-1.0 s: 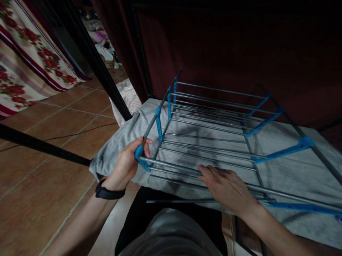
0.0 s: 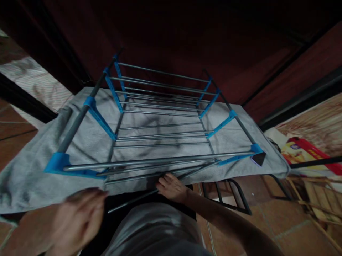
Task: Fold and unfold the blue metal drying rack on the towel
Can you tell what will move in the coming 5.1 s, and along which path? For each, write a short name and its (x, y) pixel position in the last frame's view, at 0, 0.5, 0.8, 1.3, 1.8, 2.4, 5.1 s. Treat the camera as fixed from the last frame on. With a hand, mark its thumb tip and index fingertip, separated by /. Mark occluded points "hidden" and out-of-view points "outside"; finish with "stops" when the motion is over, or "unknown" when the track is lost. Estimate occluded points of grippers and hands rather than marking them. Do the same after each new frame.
thin metal rod: (168, 186) (167, 181) (170, 176) (164, 177) (165, 183) (181, 190) (168, 180)
right hand: (158, 193)/(157, 187) (157, 189)/(159, 188) (162, 186)/(162, 184) (154, 190)/(152, 186) (154, 191)/(151, 185) (187, 189)/(186, 188) (152, 186)/(152, 184)

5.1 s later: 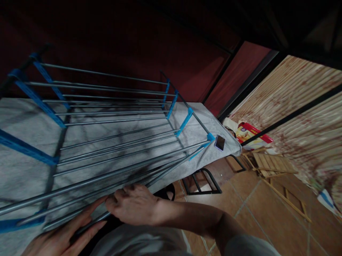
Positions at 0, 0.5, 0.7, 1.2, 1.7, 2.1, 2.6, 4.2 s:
metal rack with blue connectors: (123, 132) (123, 132) (123, 132) (123, 132) (130, 141) (129, 140) (130, 139) hidden
thin metal rod: (134, 192) (134, 191) (135, 191) (124, 195) (132, 189) (139, 186) stops
thin metal rod: (118, 183) (118, 183) (118, 183) (118, 183) (118, 183) (135, 179) (138, 176) (131, 177)
right hand: (113, 207)/(113, 205) (114, 205)/(113, 203) (116, 204)/(115, 201) (117, 204)/(109, 201) (122, 194)/(109, 191) (127, 183)/(114, 184) (127, 181)/(113, 182) (183, 171)/(179, 167)

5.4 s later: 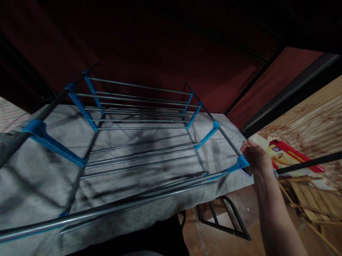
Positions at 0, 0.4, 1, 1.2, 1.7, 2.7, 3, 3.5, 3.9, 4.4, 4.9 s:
metal rack with blue connectors: (147, 139) (148, 137) (150, 133) (150, 133) (151, 132) (151, 136) (156, 142) (155, 140) (154, 139) stops
thin metal rod: (144, 143) (146, 142) (155, 138) (158, 141) (158, 136) (155, 137) (153, 136) (156, 133) (153, 133) stops
right hand: (249, 148)/(248, 143) (217, 123)/(216, 120) (216, 124)/(213, 124) (217, 123)/(213, 125) (217, 123)/(213, 125) (212, 127)/(212, 124) (207, 136)/(200, 131) (212, 135)/(203, 135) stops

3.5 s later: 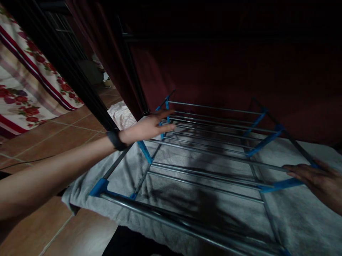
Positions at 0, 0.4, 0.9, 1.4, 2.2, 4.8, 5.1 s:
left hand: (175, 131)/(178, 117) (148, 144)/(154, 140) (147, 139)/(148, 137) (146, 136)/(147, 137) (149, 139)/(148, 136) unknown
right hand: (305, 181)/(282, 174) (306, 182)/(284, 174) (309, 183)/(285, 175) (309, 183)/(286, 174) (307, 181)/(284, 174) (234, 190)/(224, 182) (193, 176)/(189, 171)

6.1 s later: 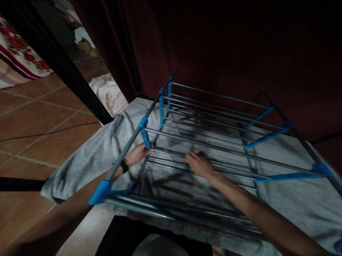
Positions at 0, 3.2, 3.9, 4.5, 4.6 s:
metal rack with blue connectors: (206, 148) (199, 143) (204, 148) stops
left hand: (155, 152)/(152, 149) (156, 144)/(155, 140) (148, 163)/(149, 151) (153, 154)/(151, 153) (153, 154)/(151, 153)
right hand: (186, 160)/(187, 161) (263, 171)/(262, 171) (209, 180)/(205, 175) (192, 165)/(190, 164) (192, 165)/(190, 164)

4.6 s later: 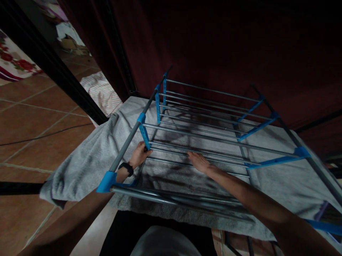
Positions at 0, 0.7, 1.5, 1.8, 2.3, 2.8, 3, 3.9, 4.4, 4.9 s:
right hand: (190, 158)/(188, 158) (190, 157)/(187, 156) (192, 158)/(191, 156) (191, 158)/(190, 156) (191, 158)/(189, 153) (197, 168)/(193, 166) (197, 168)/(193, 166) (197, 167)/(193, 167) (199, 168)/(194, 168) (202, 167)/(195, 166)

